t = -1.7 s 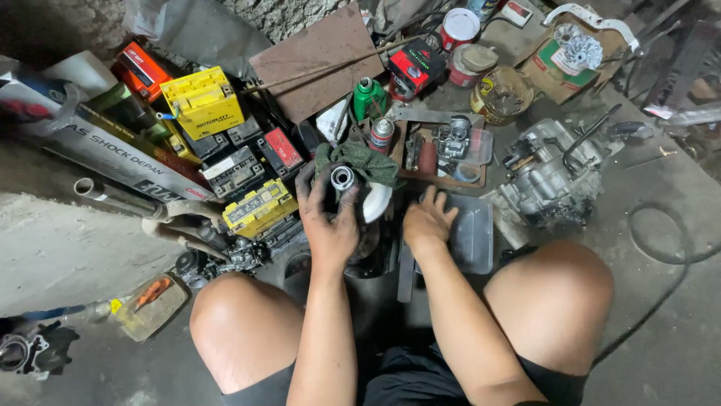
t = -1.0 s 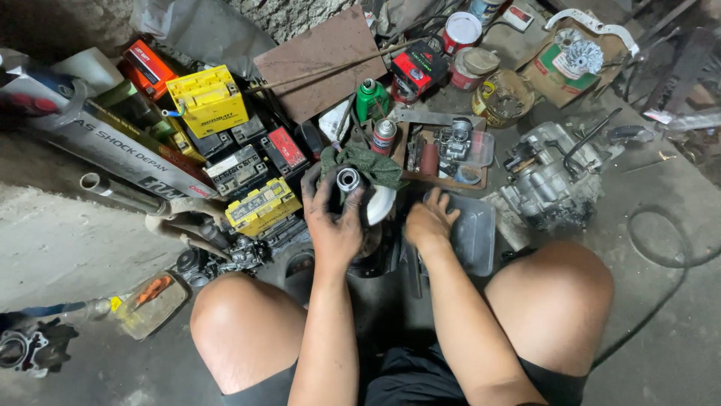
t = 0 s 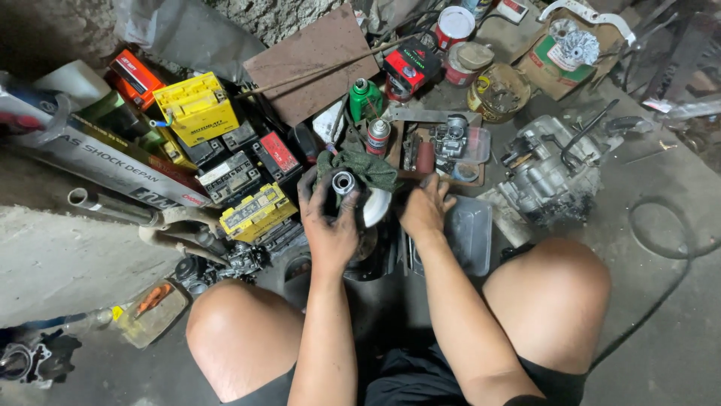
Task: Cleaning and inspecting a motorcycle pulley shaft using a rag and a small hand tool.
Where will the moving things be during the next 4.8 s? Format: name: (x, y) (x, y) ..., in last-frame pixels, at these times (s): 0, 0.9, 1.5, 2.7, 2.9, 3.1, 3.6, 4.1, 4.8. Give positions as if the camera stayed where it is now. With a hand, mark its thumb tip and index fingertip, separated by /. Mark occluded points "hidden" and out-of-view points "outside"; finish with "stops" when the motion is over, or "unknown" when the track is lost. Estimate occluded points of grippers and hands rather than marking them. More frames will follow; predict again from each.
steel pulley disc with shaft: (355, 196) (381, 213) (386, 226) (386, 228) (383, 221) (385, 223) (394, 210) (379, 227) (372, 225)
green rag: (366, 168) (389, 179) (390, 191) (390, 217) (385, 225) (382, 198) (400, 196) (397, 213) (371, 208)
left hand: (354, 189)/(339, 172) (392, 212)/(380, 185) (393, 229)/(387, 201) (396, 237)/(395, 205) (392, 231)/(387, 201) (343, 195)/(339, 198) (353, 174)/(382, 161) (319, 187)/(387, 180) (303, 189)/(372, 174)
right hand: (409, 211)/(415, 198) (401, 201)/(391, 179) (398, 208)/(391, 193) (386, 249)/(375, 203) (381, 243)/(375, 201) (389, 235)/(390, 197) (399, 234)/(404, 184) (395, 238)/(395, 203) (370, 237)/(371, 201)

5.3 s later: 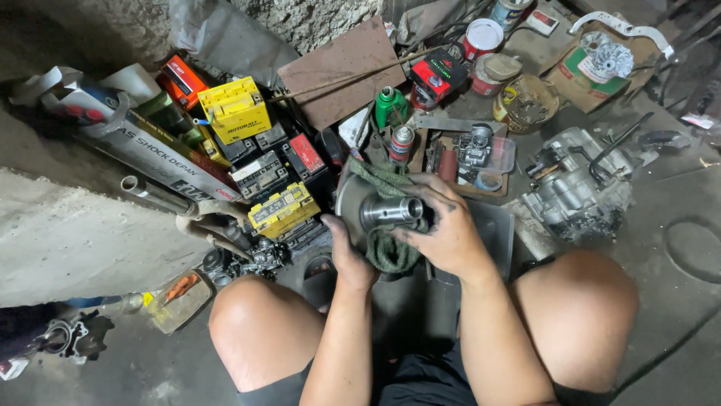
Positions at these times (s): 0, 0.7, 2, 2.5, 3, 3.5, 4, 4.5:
steel pulley disc with shaft: (375, 211) (373, 211) (405, 220) (402, 216) (383, 210) (386, 205) (398, 218) (395, 215)
green rag: (393, 228) (405, 209) (430, 211) (429, 229) (454, 197) (414, 205) (425, 217) (431, 233)
left hand: (328, 197)/(369, 176) (373, 214)/(353, 158) (423, 257)/(378, 170) (393, 243)/(385, 169) (338, 220)/(379, 158) (368, 204)/(384, 166) (430, 226)/(394, 166) (383, 218)/(397, 177)
right hand: (392, 231)/(403, 192) (395, 229)/(395, 193) (431, 198)/(423, 183) (427, 189)/(415, 187) (493, 168)/(487, 155) (404, 217)/(400, 199) (422, 205)/(413, 190) (447, 220)/(432, 205)

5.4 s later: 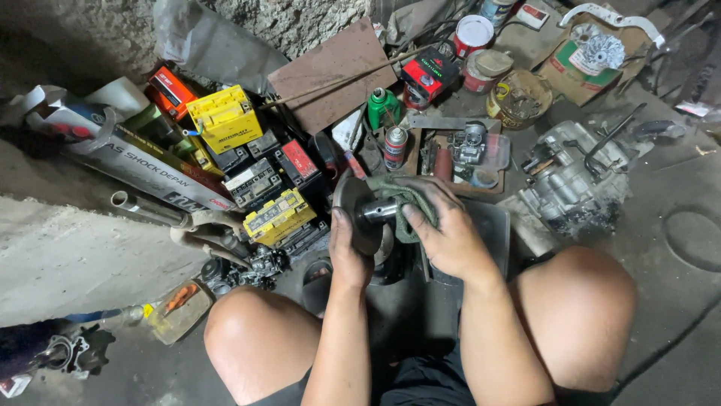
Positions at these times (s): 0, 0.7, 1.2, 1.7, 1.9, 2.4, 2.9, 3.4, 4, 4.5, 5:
steel pulley disc with shaft: (364, 213) (370, 212) (375, 213) (361, 217) (337, 211) (337, 215) (365, 229) (379, 239) (372, 221) (351, 212) (364, 217)
green rag: (407, 205) (436, 201) (404, 222) (384, 208) (374, 209) (388, 220) (403, 201) (403, 220) (412, 212) (386, 246) (410, 234)
left hand: (336, 205)/(340, 178) (359, 204)/(355, 166) (385, 205)/(359, 163) (345, 198)/(311, 170) (308, 191)/(294, 176) (276, 207)/(316, 176) (308, 205)/(358, 182) (343, 208)/(378, 191) (316, 193)/(364, 180) (295, 196)/(333, 174) (308, 191)/(358, 177)
right hand: (405, 204)/(398, 181) (417, 197)/(420, 184) (400, 242)/(393, 201) (386, 241)/(373, 225) (376, 244)/(359, 233) (387, 233)/(369, 227) (408, 210)/(382, 204) (411, 217)/(389, 213) (403, 216)/(397, 200) (373, 250)/(367, 237) (391, 220)/(395, 211)

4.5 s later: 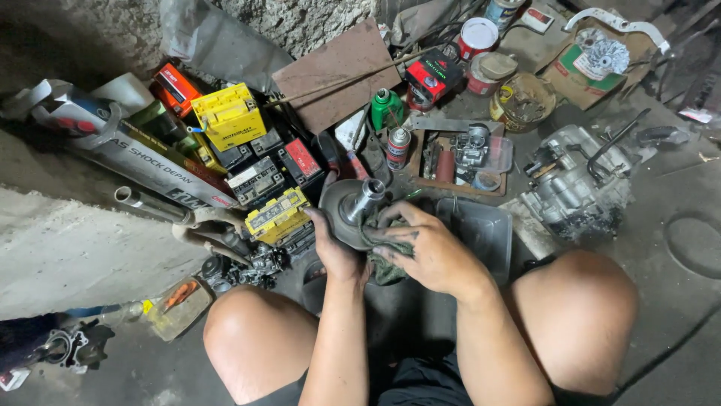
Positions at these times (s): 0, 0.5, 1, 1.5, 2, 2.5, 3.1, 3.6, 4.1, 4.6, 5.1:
steel pulley disc with shaft: (355, 211) (368, 217) (367, 213) (361, 218) (366, 214) (365, 212) (375, 221) (377, 219) (373, 227) (391, 230) (384, 224)
green rag: (389, 246) (413, 235) (431, 204) (420, 223) (420, 222) (423, 224) (431, 218) (408, 222) (396, 221) (423, 245) (429, 226)
left hand: (299, 194)/(337, 173) (312, 190)/(362, 176) (327, 188)/(340, 177) (327, 211)/(333, 166) (337, 204)/(342, 166) (355, 240)/(344, 174) (375, 259)/(354, 181) (386, 252)/(357, 174) (391, 254)/(361, 174) (409, 269)/(368, 182) (396, 249)/(349, 170)
right hand: (376, 249)/(371, 237) (395, 220)/(398, 212) (428, 193)/(432, 172) (406, 223)/(404, 199) (406, 216)/(407, 200) (427, 194)/(425, 186) (435, 189)/(425, 195) (397, 226)/(391, 206) (384, 238)/(375, 214) (412, 210)/(406, 214) (410, 251)/(419, 203)

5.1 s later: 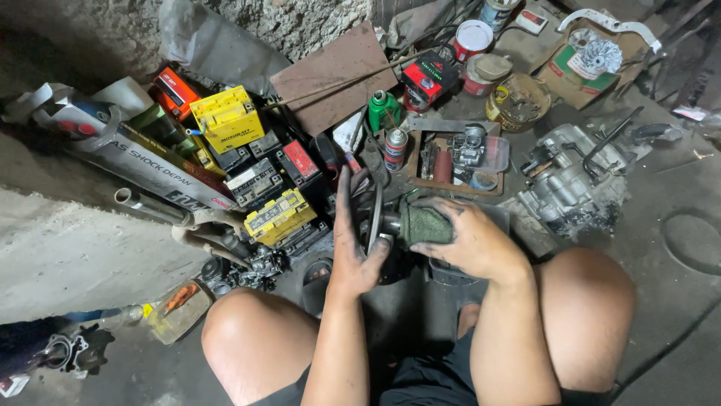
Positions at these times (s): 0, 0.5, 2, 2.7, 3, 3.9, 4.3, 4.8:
steel pulley disc with shaft: (381, 220) (380, 217) (349, 212) (345, 210) (349, 210) (349, 213) (361, 221) (385, 241)
green rag: (426, 223) (411, 222) (387, 216) (385, 236) (378, 232) (377, 251) (411, 223) (415, 214)
left hand: (393, 245)/(345, 168) (397, 243)/(362, 170) (295, 204)/(332, 181) (312, 202)/(310, 179) (325, 216)/(320, 174) (291, 216)/(323, 174) (295, 202)/(344, 174) (356, 205)/(385, 189)
right hand: (408, 247)/(415, 201) (410, 244)/(400, 204) (385, 228)/(383, 208) (381, 246)/(380, 228) (373, 244)/(366, 221) (377, 268)/(365, 245) (398, 233)/(394, 209) (414, 222)/(410, 198)

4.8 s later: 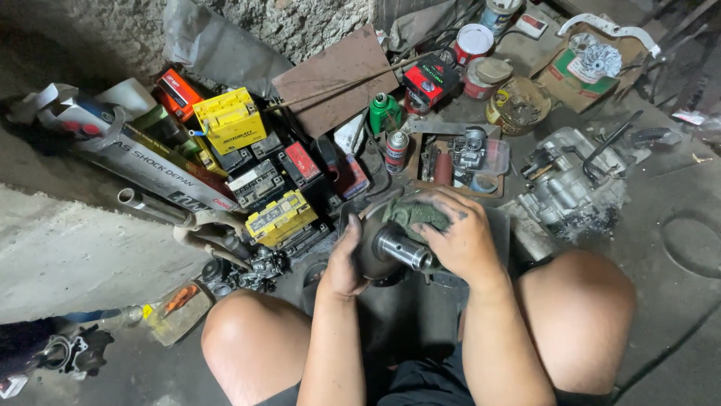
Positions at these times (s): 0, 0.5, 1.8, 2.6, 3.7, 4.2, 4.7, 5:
steel pulley disc with shaft: (386, 242) (387, 247) (365, 222) (358, 219) (357, 228) (365, 231) (353, 220) (342, 217)
green rag: (417, 215) (409, 222) (408, 224) (406, 219) (424, 218) (404, 208) (410, 224) (429, 228)
left hand: (357, 206)/(387, 191) (373, 213)/(387, 206) (347, 206)/(341, 174) (314, 196)/(343, 176) (294, 218)/(341, 168) (308, 219)/(351, 172) (297, 213)/(333, 169) (297, 211)/(326, 169)
right hand: (416, 223)/(411, 200) (409, 236)/(408, 213) (408, 222)/(403, 209) (402, 227)/(408, 209) (445, 209)/(448, 191) (407, 225)/(401, 199) (417, 242)/(411, 227) (426, 224)/(430, 206)

